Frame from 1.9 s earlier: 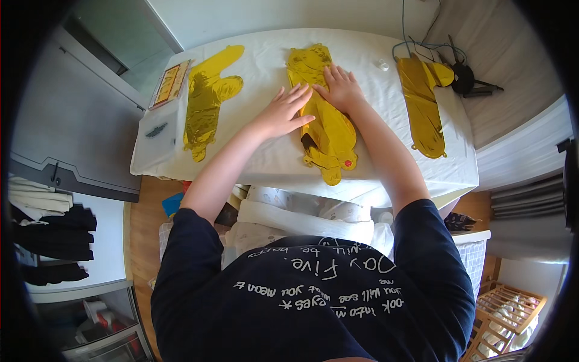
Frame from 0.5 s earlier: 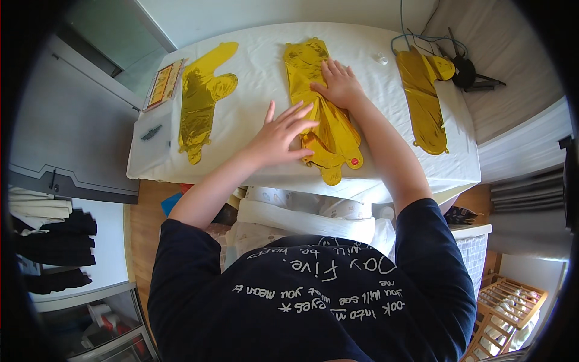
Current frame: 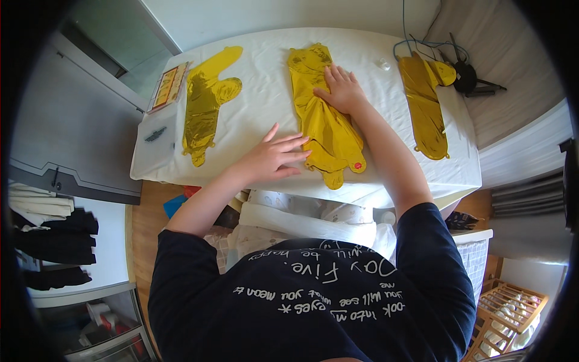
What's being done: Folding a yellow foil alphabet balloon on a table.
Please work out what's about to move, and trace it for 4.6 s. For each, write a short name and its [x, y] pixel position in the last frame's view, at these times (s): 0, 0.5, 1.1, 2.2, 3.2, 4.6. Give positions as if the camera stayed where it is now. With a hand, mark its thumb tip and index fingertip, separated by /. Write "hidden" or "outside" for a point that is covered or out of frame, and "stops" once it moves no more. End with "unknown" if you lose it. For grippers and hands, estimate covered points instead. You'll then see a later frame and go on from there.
left hand: [296, 172]/[307, 156] [296, 166]/[311, 147] [309, 116]/[302, 82] [313, 128]/[301, 86] [314, 125]/[303, 81] [306, 143]/[309, 106]

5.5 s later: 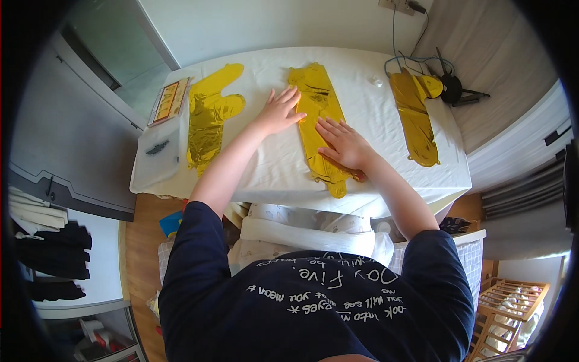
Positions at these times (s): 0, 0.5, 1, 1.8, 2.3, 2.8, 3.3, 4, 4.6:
left hand: [304, 114]/[299, 91] [304, 121]/[297, 91] [303, 122]/[299, 92] [302, 99]/[299, 83] [328, 146]/[324, 106] [331, 149]/[326, 112] [329, 155]/[328, 113] [316, 143]/[328, 113] [323, 135]/[326, 111]

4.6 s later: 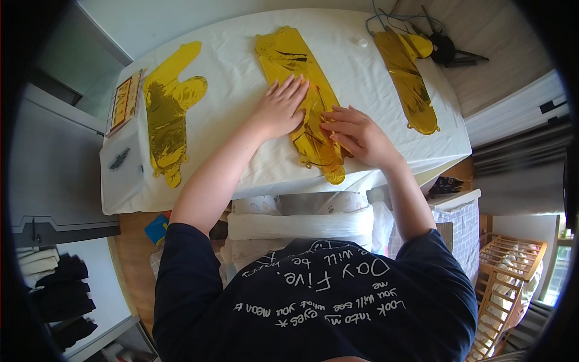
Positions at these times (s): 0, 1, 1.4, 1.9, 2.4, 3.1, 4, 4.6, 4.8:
yellow foil letter balloon: [308, 100] [306, 99] [307, 99] [306, 99] [308, 100] [306, 99] [308, 98] [315, 116] [315, 115]
left hand: [304, 109]/[304, 80] [315, 120]/[312, 85] unknown
right hand: [335, 138]/[325, 125] [329, 143]/[322, 118] [337, 143]/[328, 126] [343, 146]/[332, 129] [353, 160]/[338, 145] [327, 126]/[320, 108] [314, 72]/[313, 56] [353, 147]/[345, 139] [350, 144]/[341, 137]

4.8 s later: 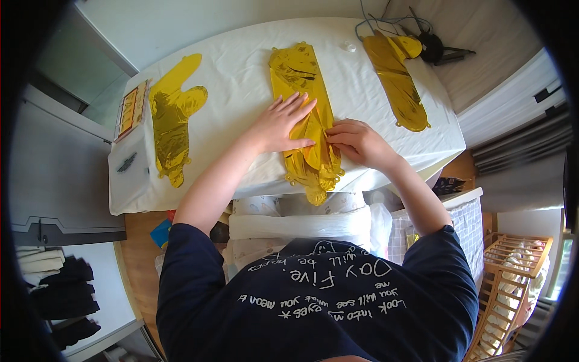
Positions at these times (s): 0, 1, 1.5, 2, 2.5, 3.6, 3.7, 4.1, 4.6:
yellow foil letter balloon: [306, 119] [302, 120] [301, 119] [305, 129] [307, 140] [304, 116] [305, 111] [304, 104] [306, 105]
left hand: [312, 143]/[313, 100] [307, 145]/[309, 103] [308, 144]/[314, 105] [308, 157]/[320, 119] [311, 169]/[321, 129] [279, 159]/[279, 152] [280, 150]/[276, 149] [281, 130]/[277, 136] [290, 145]/[279, 128]
right hand: [340, 144]/[331, 138] [332, 137]/[325, 126] [329, 136]/[322, 122] [345, 167]/[332, 152] [332, 176]/[318, 163] [328, 159]/[326, 151] [326, 150]/[328, 147] [321, 130]/[332, 138] [321, 125]/[328, 136]

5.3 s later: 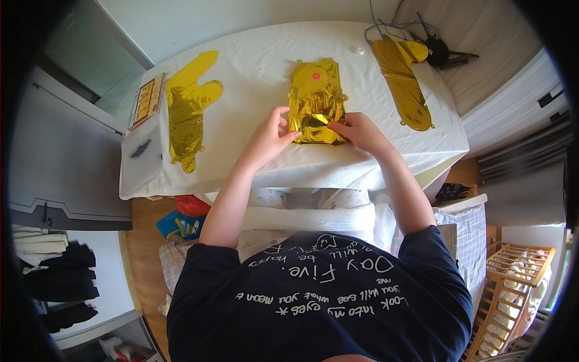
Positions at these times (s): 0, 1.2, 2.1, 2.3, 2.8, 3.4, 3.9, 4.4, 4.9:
yellow foil letter balloon: [318, 103] [317, 126] [320, 129] [320, 129] [320, 106] stops
left hand: [299, 134]/[289, 114] [289, 143]/[300, 123] [296, 135]/[305, 112] [295, 138]/[305, 111] [290, 136]/[301, 118] [289, 145]/[298, 115] [290, 122]/[290, 88] [321, 186]/[324, 144] [320, 186]/[324, 144]
right hand: [329, 124]/[339, 135] [343, 152]/[337, 145] [344, 153]/[335, 147] [343, 152]/[336, 147] [335, 132]/[342, 140] [332, 131]/[339, 141] [331, 131]/[338, 139] [332, 131]/[339, 140] [350, 148]/[356, 128]

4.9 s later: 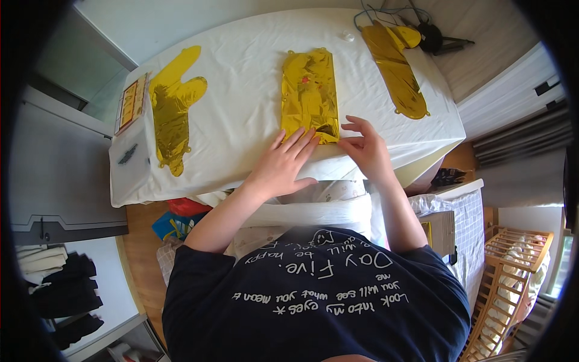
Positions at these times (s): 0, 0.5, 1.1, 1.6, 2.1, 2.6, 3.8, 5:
yellow foil letter balloon: [309, 98] [310, 98] [308, 97] [303, 114] [304, 119] [304, 122] [304, 122] [306, 112]
left hand: [314, 180]/[316, 137] [313, 182]/[316, 138] [315, 182]/[316, 139] [296, 179]/[304, 159] [280, 171]/[291, 158] [278, 170]/[290, 143] [269, 130]/[277, 108] [281, 152]/[292, 132]
right hand: [343, 140]/[348, 119] [334, 165]/[330, 148] [338, 157]/[333, 145] [341, 169]/[334, 164] [336, 170]/[329, 159] [335, 162]/[327, 152] [332, 159]/[325, 152] [335, 150]/[327, 142]

